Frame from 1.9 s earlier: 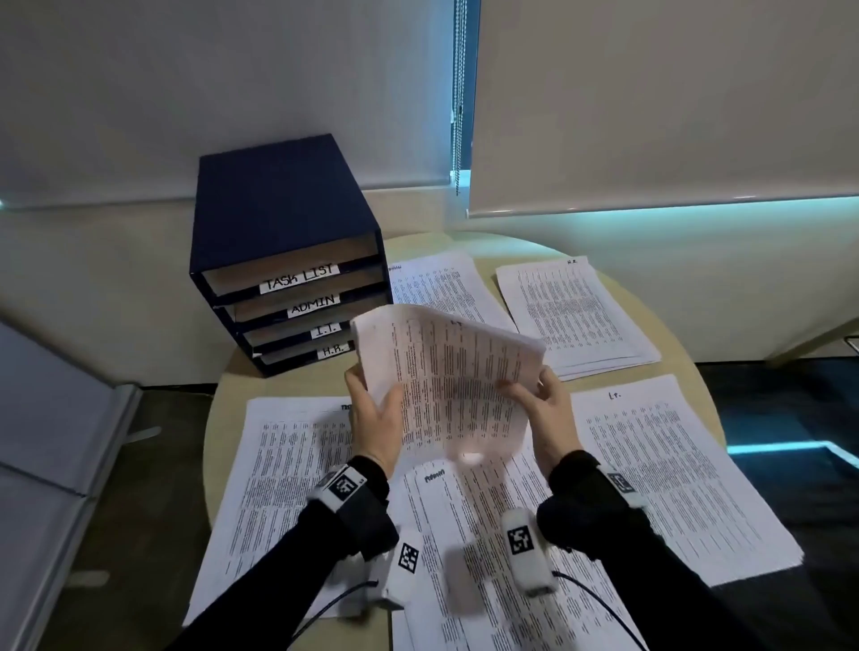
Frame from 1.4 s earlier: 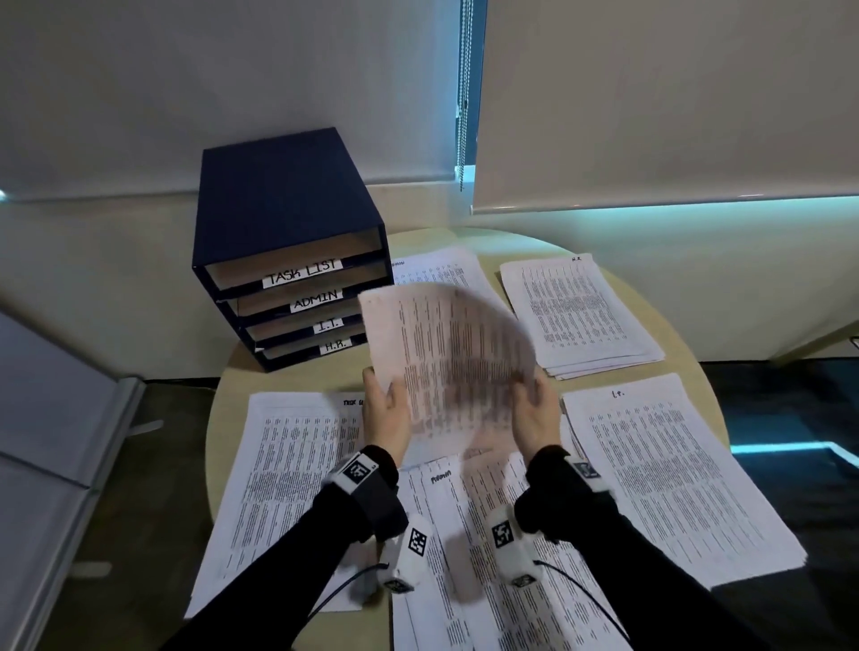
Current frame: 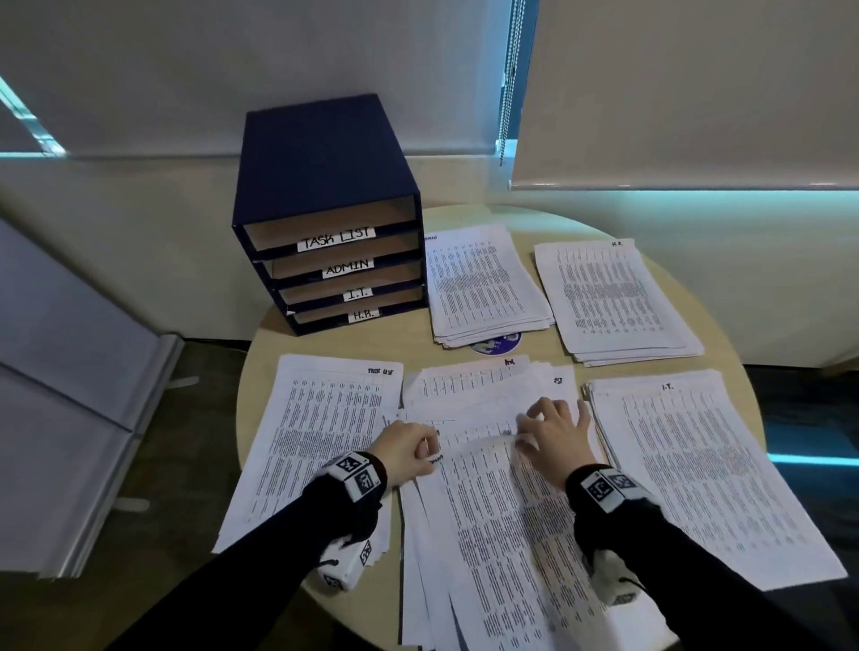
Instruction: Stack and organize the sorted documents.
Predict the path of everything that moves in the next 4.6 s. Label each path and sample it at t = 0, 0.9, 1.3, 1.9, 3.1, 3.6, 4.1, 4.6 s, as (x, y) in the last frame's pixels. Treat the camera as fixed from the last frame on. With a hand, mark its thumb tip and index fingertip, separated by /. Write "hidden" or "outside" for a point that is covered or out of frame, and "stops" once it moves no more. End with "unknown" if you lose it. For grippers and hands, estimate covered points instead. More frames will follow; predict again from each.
left hand: (433, 464)/(433, 455) (447, 430)/(449, 408) (438, 425)/(435, 419) (453, 445)/(444, 424) (447, 443)/(442, 426) (449, 417)/(445, 419) (431, 435)/(430, 425) (432, 398)/(424, 377)
right hand: (518, 437)/(518, 429) (522, 457)/(518, 451) (525, 456)/(524, 453) (516, 455)/(517, 454) (522, 462)/(522, 451) (522, 454)/(528, 451) (530, 434)/(525, 407) (501, 466)/(500, 455)

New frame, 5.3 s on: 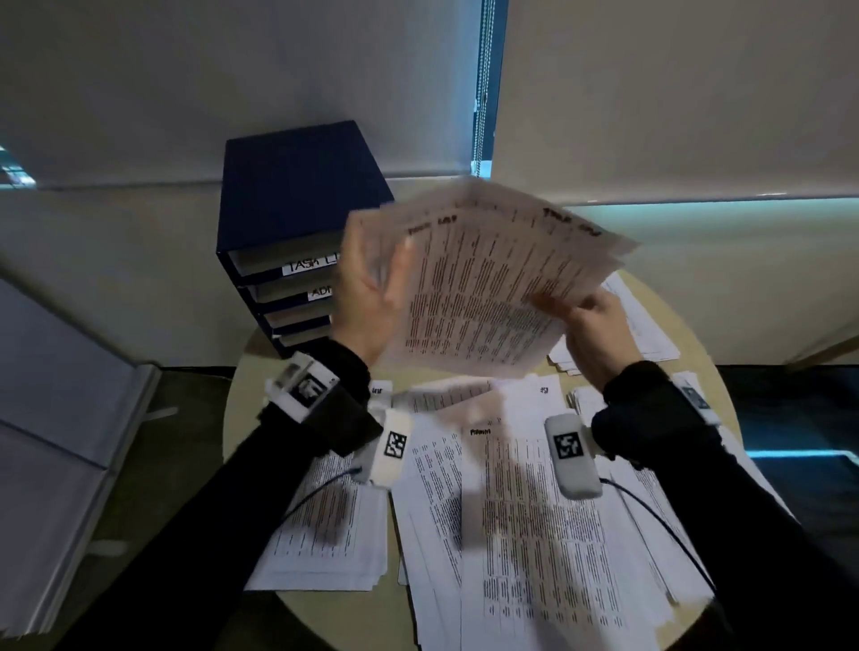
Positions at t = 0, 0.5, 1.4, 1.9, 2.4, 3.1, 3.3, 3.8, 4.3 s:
Task List paper stack: (481, 282) (474, 343) (442, 454) (446, 456) (443, 453) (445, 455) (446, 454) (445, 455) (436, 451)
left hand: (404, 241)/(399, 218) (415, 338)/(403, 334) (398, 425)/(393, 406) (403, 425)/(397, 407) (402, 424)/(397, 406) (403, 426)/(402, 409) (403, 425)/(402, 409) (403, 425)/(398, 407) (396, 422)/(391, 406)
right hand: (530, 303)/(532, 283) (502, 365)/(507, 350) (541, 423)/(538, 411) (538, 413)/(535, 397) (556, 398)/(555, 392) (526, 407)/(553, 394) (528, 407)/(548, 400) (549, 421)/(545, 416) (562, 389)/(570, 391)

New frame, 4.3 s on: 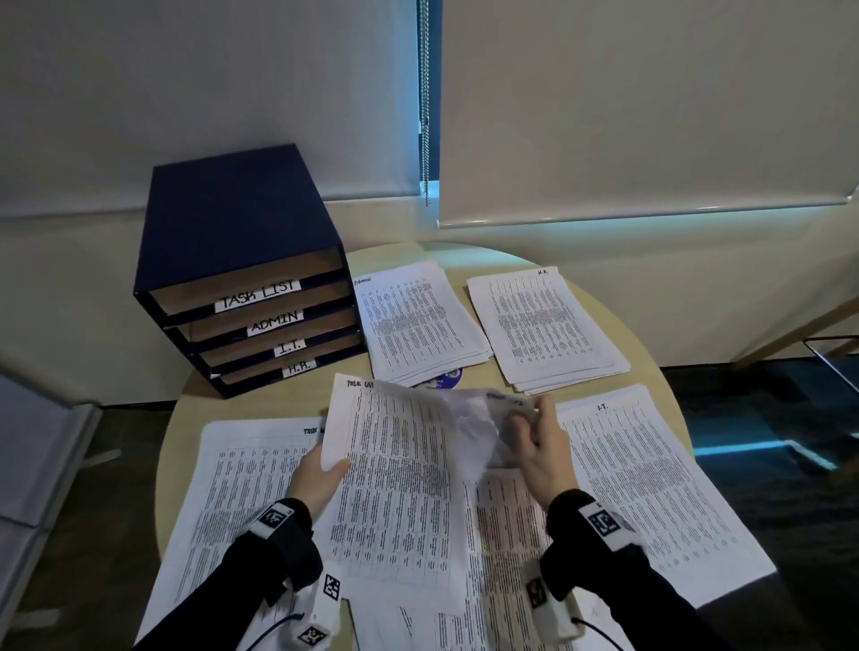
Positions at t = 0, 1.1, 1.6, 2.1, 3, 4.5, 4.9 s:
Task List paper stack: (392, 489) (425, 520) (420, 530) (418, 533) (430, 537) (434, 381) (439, 399)
left hand: (347, 461)/(343, 443) (367, 450)/(373, 453) (371, 464)/(364, 472) (369, 465)/(353, 477) (351, 440)/(362, 446) (369, 355)/(329, 323) (389, 405)/(379, 382)
right hand: (513, 417)/(521, 421) (494, 443)/(497, 444) (496, 472)/(505, 481) (498, 482)/(500, 483) (499, 483)/(498, 481) (496, 382)/(487, 365) (479, 396)/(498, 373)

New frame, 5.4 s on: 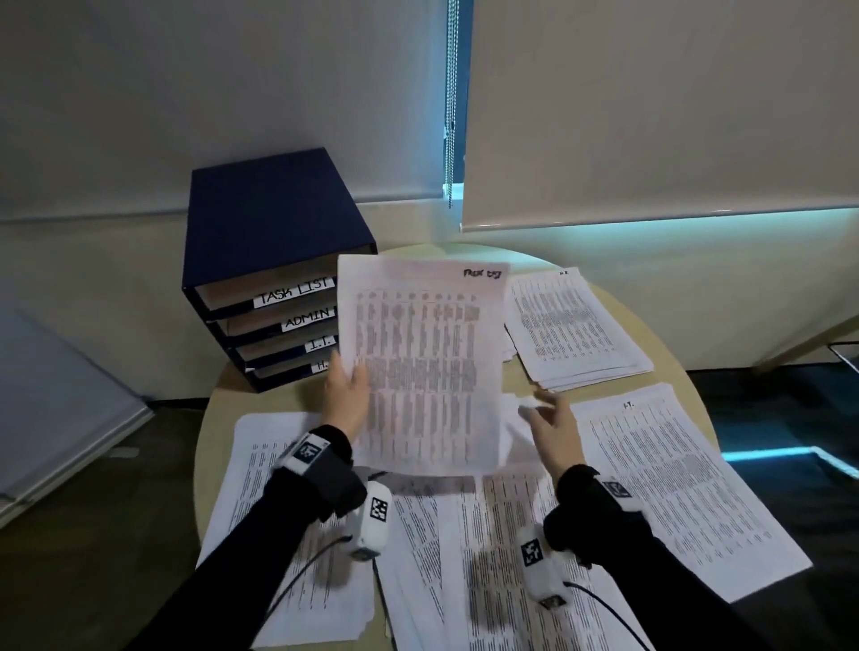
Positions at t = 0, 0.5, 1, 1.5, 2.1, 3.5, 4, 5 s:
Task List paper stack: (421, 365) (290, 513) (274, 510) stops
left hand: (358, 364)/(340, 344) (228, 498)/(217, 501) (379, 459)/(376, 437) (423, 450)/(412, 450) (408, 442)/(413, 436) (435, 466)/(441, 460) (414, 445)/(412, 434) (422, 429)/(424, 428)
right hand: (520, 406)/(534, 392) (535, 485)/(538, 458) (530, 489)/(547, 444) (553, 462)/(542, 447) (558, 466)/(549, 453) (536, 473)/(548, 435) (540, 482)/(544, 469) (542, 473)/(541, 454)

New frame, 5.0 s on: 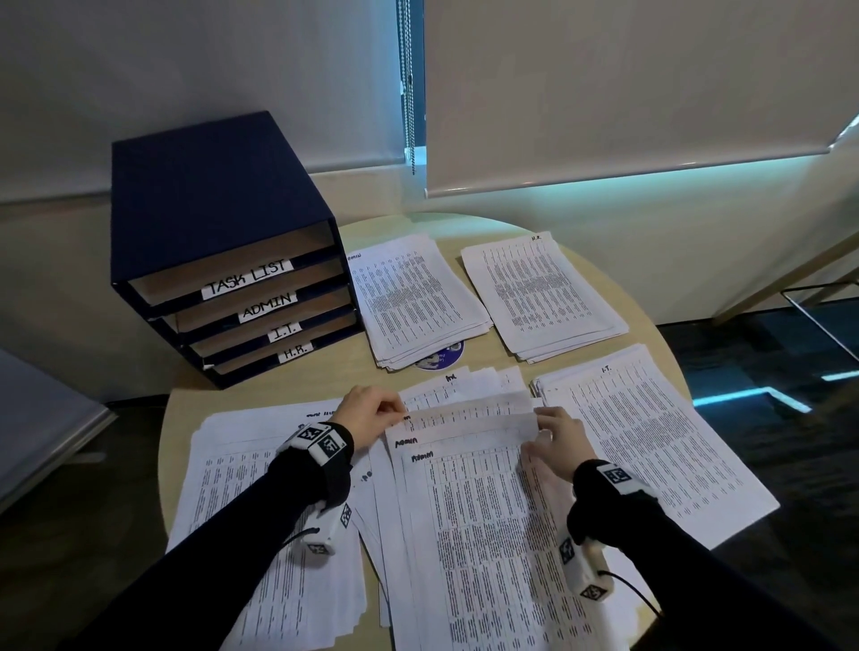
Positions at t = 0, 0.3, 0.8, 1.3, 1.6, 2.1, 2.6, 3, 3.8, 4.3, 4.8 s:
Admin paper stack: (491, 534) (497, 536) (550, 521) (549, 552) (542, 551) (527, 545) (525, 542) (538, 551) (510, 551) (489, 553) (492, 547)
left hand: (401, 413)/(403, 412) (390, 407)/(401, 417) (398, 431)/(398, 422) (413, 443)/(412, 412) (410, 429)/(422, 416) (408, 435)/(410, 437) (407, 426)/(404, 428) (396, 423)/(404, 420) (423, 452)/(421, 445) (391, 497)/(374, 461) (358, 395)/(353, 379)
right hand: (526, 445)/(523, 426) (533, 447)/(532, 443) (606, 441)/(590, 428) (600, 467)/(576, 442) (583, 461)/(559, 436) (550, 448)/(539, 433) (554, 444)/(545, 442) (572, 458)/(566, 462) (524, 443)/(521, 442) (490, 450)/(477, 453) (497, 439)/(491, 442)

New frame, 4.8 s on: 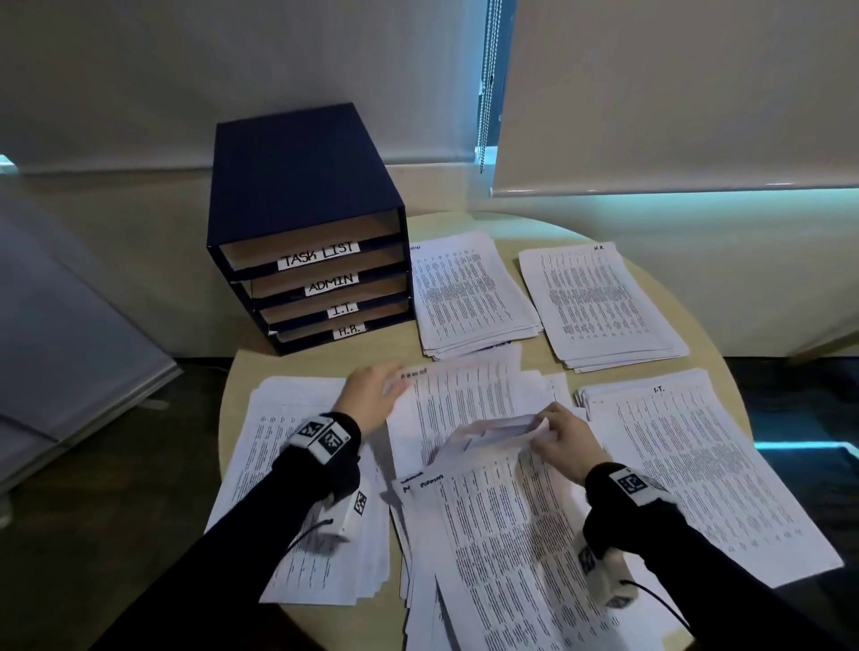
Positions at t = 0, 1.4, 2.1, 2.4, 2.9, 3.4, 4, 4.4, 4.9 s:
Admin paper stack: (517, 544) (509, 527) (515, 534) (512, 534) (511, 539) (515, 541) (511, 455) (514, 328) (494, 332)
left hand: (406, 375)/(403, 360) (427, 423)/(435, 427) (430, 424)/(422, 424) (437, 413)/(430, 418) (417, 410)/(423, 412) (440, 436)/(435, 437) (465, 391)/(467, 372) (458, 335)/(443, 299) (452, 341)/(415, 330)
right hand: (535, 440)/(529, 442) (552, 446)/(547, 446) (556, 456)/(567, 425) (553, 452)/(557, 457) (553, 457)/(558, 459) (563, 468)/(571, 421) (573, 402)/(579, 399) (562, 329)/(589, 304) (541, 375)/(548, 357)

